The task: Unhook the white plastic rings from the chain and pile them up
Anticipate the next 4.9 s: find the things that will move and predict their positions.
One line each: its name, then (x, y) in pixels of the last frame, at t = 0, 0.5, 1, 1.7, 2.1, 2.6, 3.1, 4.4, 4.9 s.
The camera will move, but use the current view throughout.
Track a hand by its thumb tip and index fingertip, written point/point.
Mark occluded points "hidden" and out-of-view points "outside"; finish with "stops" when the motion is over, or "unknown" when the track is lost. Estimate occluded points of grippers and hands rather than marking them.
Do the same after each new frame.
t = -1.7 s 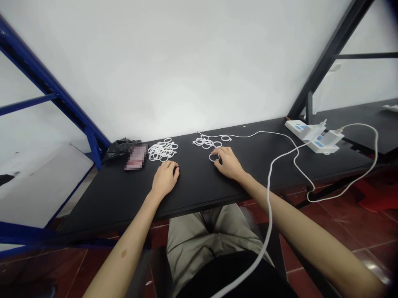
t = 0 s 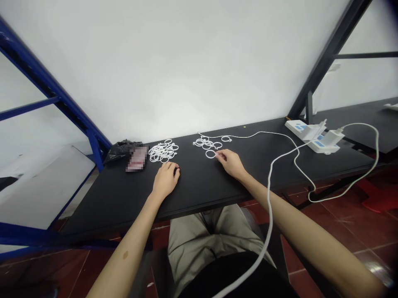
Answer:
white plastic ring: (210, 154) (212, 152) (213, 154) (212, 158) (212, 159) (201, 168) (196, 166) hidden hidden
white plastic ring: (217, 145) (217, 145) (217, 145) (217, 145) (217, 145) (217, 145) (216, 145) (198, 165) (199, 165)
left hand: (178, 169)/(180, 169) (178, 169)/(180, 169) (178, 169)/(180, 169) (178, 169)/(179, 168) (178, 169)/(179, 169) (199, 173)/(194, 163) (198, 168)/(200, 166) (197, 169)/(196, 170) (196, 167)/(196, 166)
right hand: (216, 156)/(215, 155) (218, 154)/(216, 151) (218, 155)/(215, 152) (218, 156)/(216, 155) (218, 157)/(216, 157) (208, 167)/(207, 167) (213, 154)/(212, 150) (207, 165)/(203, 165) (204, 169)/(202, 165)

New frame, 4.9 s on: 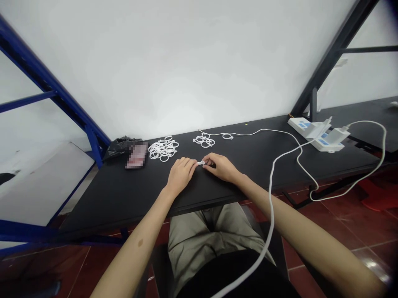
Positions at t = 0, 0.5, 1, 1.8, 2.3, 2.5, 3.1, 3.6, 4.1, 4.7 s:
white plastic ring: hidden hidden hidden hidden hidden hidden hidden (206, 148) (199, 163) (199, 164)
left hand: (196, 165)/(196, 164) (199, 166)/(197, 162) (203, 172)/(199, 162) (204, 172)/(199, 162) (202, 170)/(200, 161) (199, 167)/(197, 159) (178, 153)/(177, 146) (194, 162)/(195, 161) (202, 168)/(200, 156) (202, 169)/(199, 159)
right hand: (205, 166)/(203, 162) (204, 168)/(200, 164) (204, 167)/(201, 163) (205, 166)/(204, 166) (205, 166)/(201, 164) (205, 165)/(201, 161) (210, 155)/(209, 147) (210, 151)/(210, 151) (206, 161)/(201, 161) (205, 162)/(202, 160)

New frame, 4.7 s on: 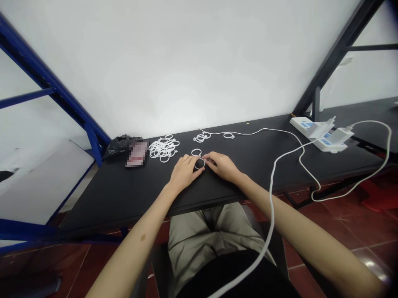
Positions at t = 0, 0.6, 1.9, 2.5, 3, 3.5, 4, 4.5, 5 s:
white plastic ring: (196, 152) (196, 152) (196, 152) (198, 153) (194, 160) (193, 166) stops
left hand: (203, 168)/(200, 158) (203, 168)/(200, 158) (199, 164)/(198, 155) (170, 152)/(164, 144) (193, 165)/(194, 159) (191, 163)/(193, 160) (198, 168)/(195, 158) stops
right hand: (206, 162)/(202, 159) (206, 162)/(203, 160) (205, 162)/(202, 158) (198, 158)/(197, 157) (199, 162)/(196, 163) stops

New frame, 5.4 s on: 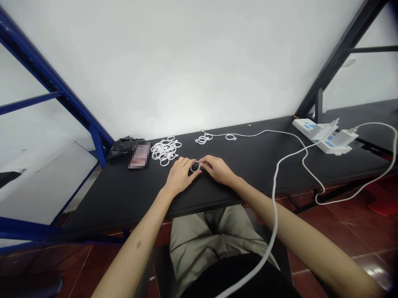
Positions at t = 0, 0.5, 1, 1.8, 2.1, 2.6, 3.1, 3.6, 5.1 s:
white plastic ring: hidden hidden hidden hidden (200, 148) (197, 158) stops
white plastic ring: hidden hidden hidden hidden (201, 146) (198, 157) stops
left hand: (201, 170)/(197, 161) (200, 171)/(197, 161) (200, 171)/(197, 162) (181, 153)/(181, 146) (192, 160)/(193, 160) (194, 161)/(195, 160) (197, 162)/(196, 159) (205, 169)/(202, 166) (199, 164)/(198, 165)
right hand: (202, 164)/(199, 163) (203, 165)/(200, 165) (203, 165)/(199, 165) (202, 150)/(200, 142) (202, 149)/(201, 149) (199, 162)/(199, 161) (203, 156)/(202, 157) (203, 156)/(204, 163) (204, 157)/(201, 156)

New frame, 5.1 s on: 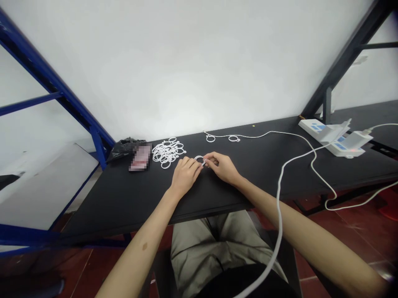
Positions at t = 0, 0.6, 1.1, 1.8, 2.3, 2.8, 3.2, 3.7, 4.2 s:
white plastic ring: (201, 161) (201, 160) (202, 162) (196, 162) (200, 163) (197, 168) (198, 169) (197, 168) (199, 163)
left hand: (201, 167)/(201, 168) (198, 163)/(198, 163) (180, 156)/(184, 151) (200, 167)/(197, 168) (198, 165)/(198, 164) stops
right hand: (206, 160)/(204, 159) (206, 161)/(203, 154) (204, 165)/(203, 167) (201, 167)/(200, 162) (204, 161)/(206, 164) (202, 167)/(200, 165) (203, 165)/(200, 165) (203, 165)/(200, 164) (207, 163)/(205, 164)

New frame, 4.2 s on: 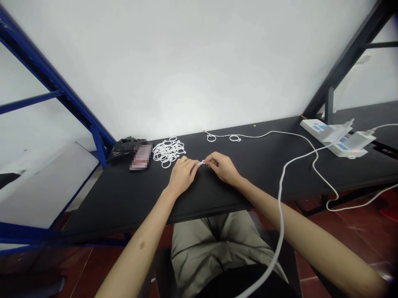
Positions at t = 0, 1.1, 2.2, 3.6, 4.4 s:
white plastic ring: (211, 137) (211, 137) (211, 137) (199, 146) (197, 149)
left hand: (199, 166)/(200, 164) (202, 169)/(201, 168) (177, 151)/(179, 150) (197, 152)/(201, 157) (191, 153)/(199, 155)
right hand: (208, 163)/(205, 164) (206, 163)/(204, 164) (212, 150)/(212, 147) (202, 147)/(200, 142) (203, 150)/(202, 148)

